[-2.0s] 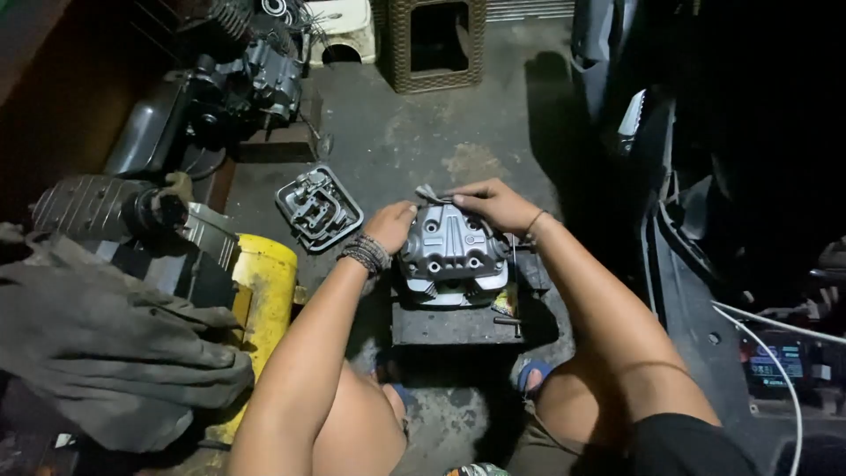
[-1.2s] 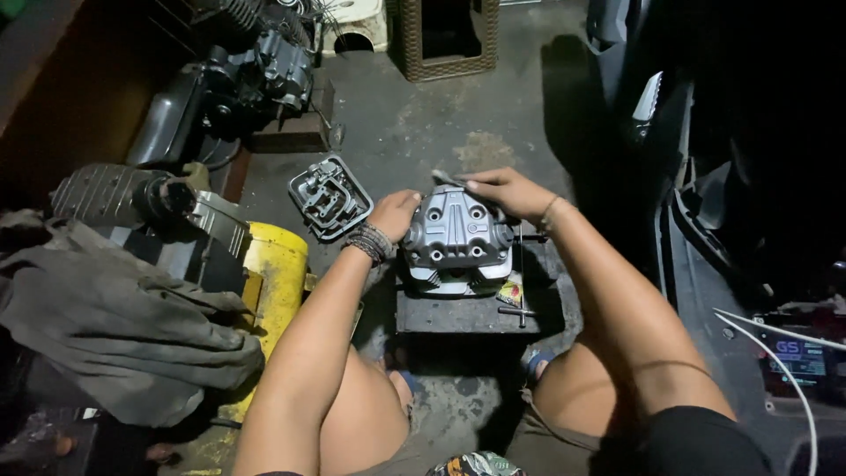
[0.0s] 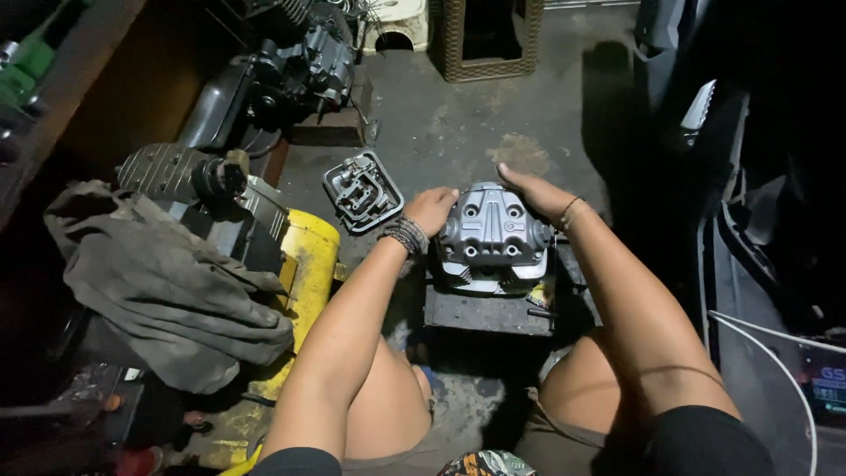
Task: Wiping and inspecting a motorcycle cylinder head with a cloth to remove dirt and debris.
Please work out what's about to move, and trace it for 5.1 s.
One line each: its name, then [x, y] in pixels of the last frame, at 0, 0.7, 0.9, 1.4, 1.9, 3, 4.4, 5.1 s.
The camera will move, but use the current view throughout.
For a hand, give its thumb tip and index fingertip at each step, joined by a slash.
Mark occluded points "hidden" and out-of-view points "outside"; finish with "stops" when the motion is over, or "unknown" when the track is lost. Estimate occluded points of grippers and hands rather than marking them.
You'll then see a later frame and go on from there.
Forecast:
small grey cleaning cloth: hidden [463, 184] [487, 178] [448, 192] [474, 189] [480, 185] [487, 204] [495, 223]
right hand: [496, 167]/[493, 180] [479, 176]/[478, 188] [503, 187]/[503, 194] [443, 199]/[458, 196] [471, 180]/[498, 199] [492, 172]/[491, 190] [479, 276]/[491, 213] [479, 284]/[485, 228]

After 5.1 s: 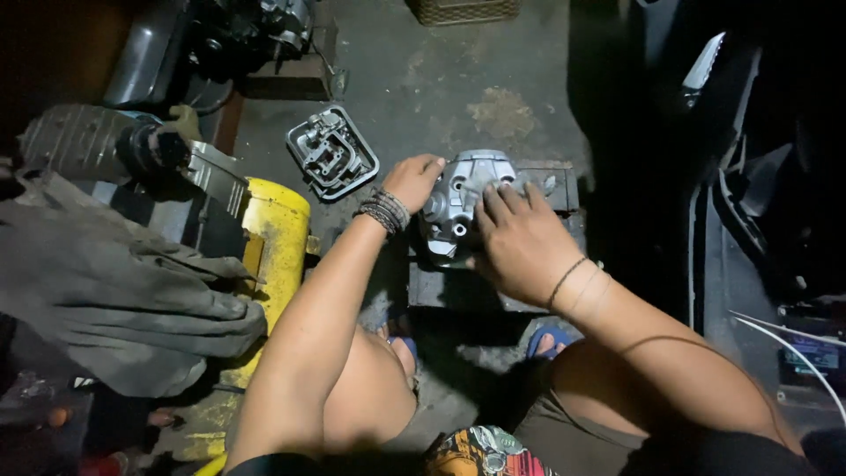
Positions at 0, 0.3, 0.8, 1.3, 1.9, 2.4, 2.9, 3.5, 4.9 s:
small grey cleaning cloth: [492, 196] [484, 167] [490, 162] [501, 176] [494, 156] [498, 172] [492, 150] [490, 163] [496, 174]
right hand: [474, 264]/[481, 201] [481, 245]/[480, 183] [483, 238]/[488, 184] [480, 253]/[487, 178] [480, 246]/[485, 170] [476, 251]/[480, 172] [478, 232]/[486, 157] [477, 234]/[483, 158] [482, 244]/[491, 169]

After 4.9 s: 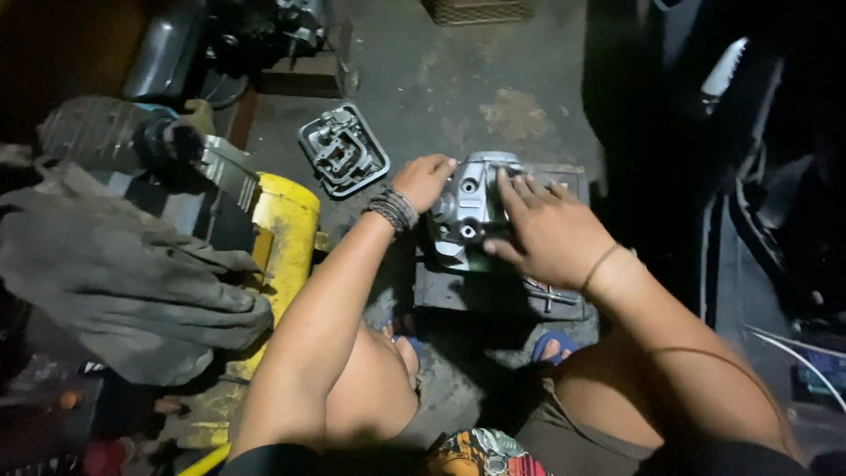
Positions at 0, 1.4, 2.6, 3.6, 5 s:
small grey cleaning cloth: [510, 176] [531, 164] [481, 208] [479, 196] [486, 205]
right hand: [493, 246]/[506, 170] [545, 208]/[553, 133] [491, 253]/[504, 191] [487, 241]/[504, 179] [487, 257]/[501, 191]

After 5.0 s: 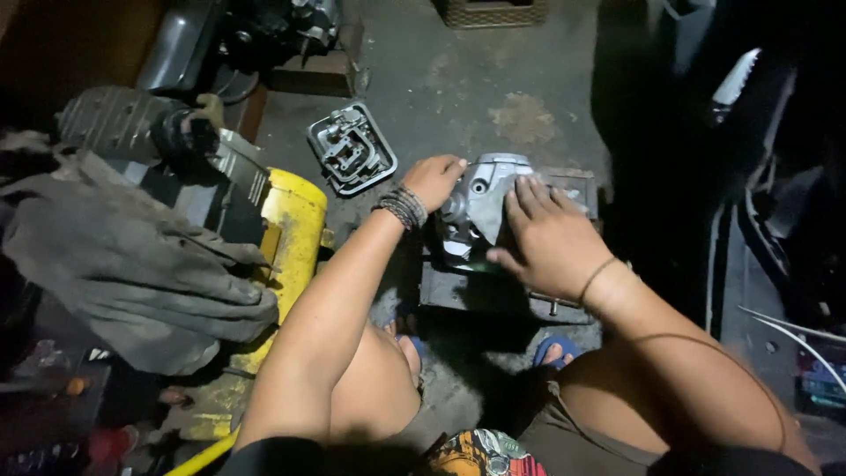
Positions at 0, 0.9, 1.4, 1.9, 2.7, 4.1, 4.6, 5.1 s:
small grey cleaning cloth: [496, 206] [492, 193] [493, 197] [494, 197] [507, 180] [494, 176] [499, 176] [502, 179]
right hand: [495, 257]/[512, 193] [489, 248]/[506, 183] [481, 263]/[492, 195] [473, 265]/[492, 199] [462, 254]/[477, 188] [469, 228]/[481, 168] [463, 235]/[479, 175] [461, 239]/[478, 181]

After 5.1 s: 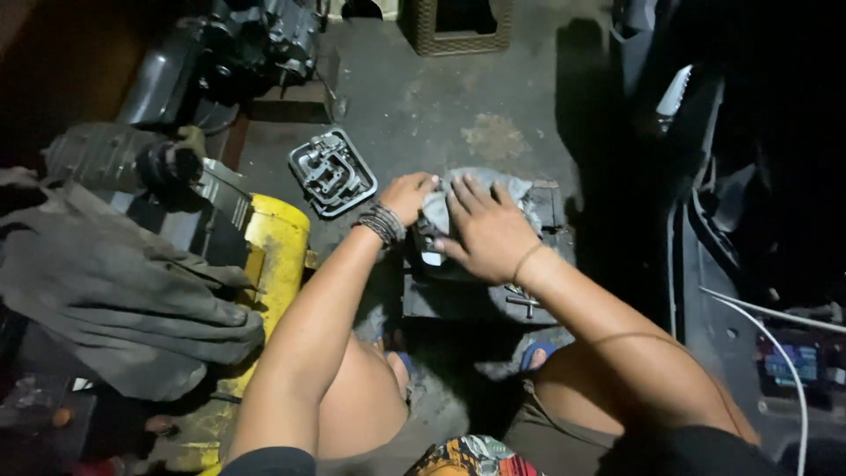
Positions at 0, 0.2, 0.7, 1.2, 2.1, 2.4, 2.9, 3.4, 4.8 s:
small grey cleaning cloth: [473, 189] [459, 191] [481, 188] [466, 192] [475, 206] [470, 190] [472, 188] [511, 188] [515, 204]
left hand: [435, 176]/[430, 181] [436, 179]/[430, 180] [438, 173]/[434, 179] [437, 177]/[431, 180] [438, 174]/[432, 178] [441, 173]/[433, 177] [437, 170]/[426, 174] [437, 168]/[422, 170] [499, 170]/[485, 152]
right hand: [438, 246]/[451, 192] [442, 233]/[451, 183] [443, 265]/[456, 204] [445, 264]/[460, 194] [471, 267]/[481, 207] [472, 247]/[484, 180] [478, 225]/[489, 175] [527, 207]/[526, 196] [522, 218]/[537, 208]

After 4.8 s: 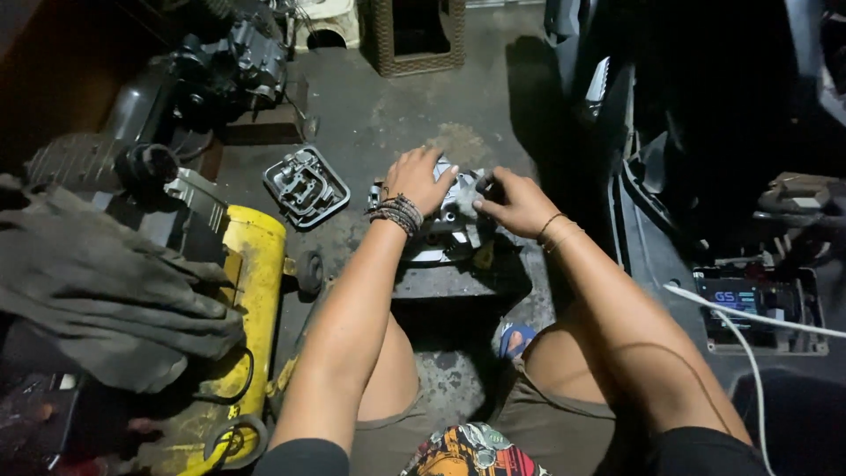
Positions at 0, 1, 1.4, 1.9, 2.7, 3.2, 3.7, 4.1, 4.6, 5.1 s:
left hand: [452, 166]/[439, 153] [456, 185]/[443, 161] stops
right hand: [477, 206]/[490, 197] [473, 190]/[484, 203] [472, 208]/[483, 199] [479, 198]/[484, 201] [479, 194]/[487, 198] [478, 186]/[479, 185] [475, 187]/[482, 189] [475, 190]/[482, 189] [469, 192]/[478, 189] [468, 200]/[479, 189]

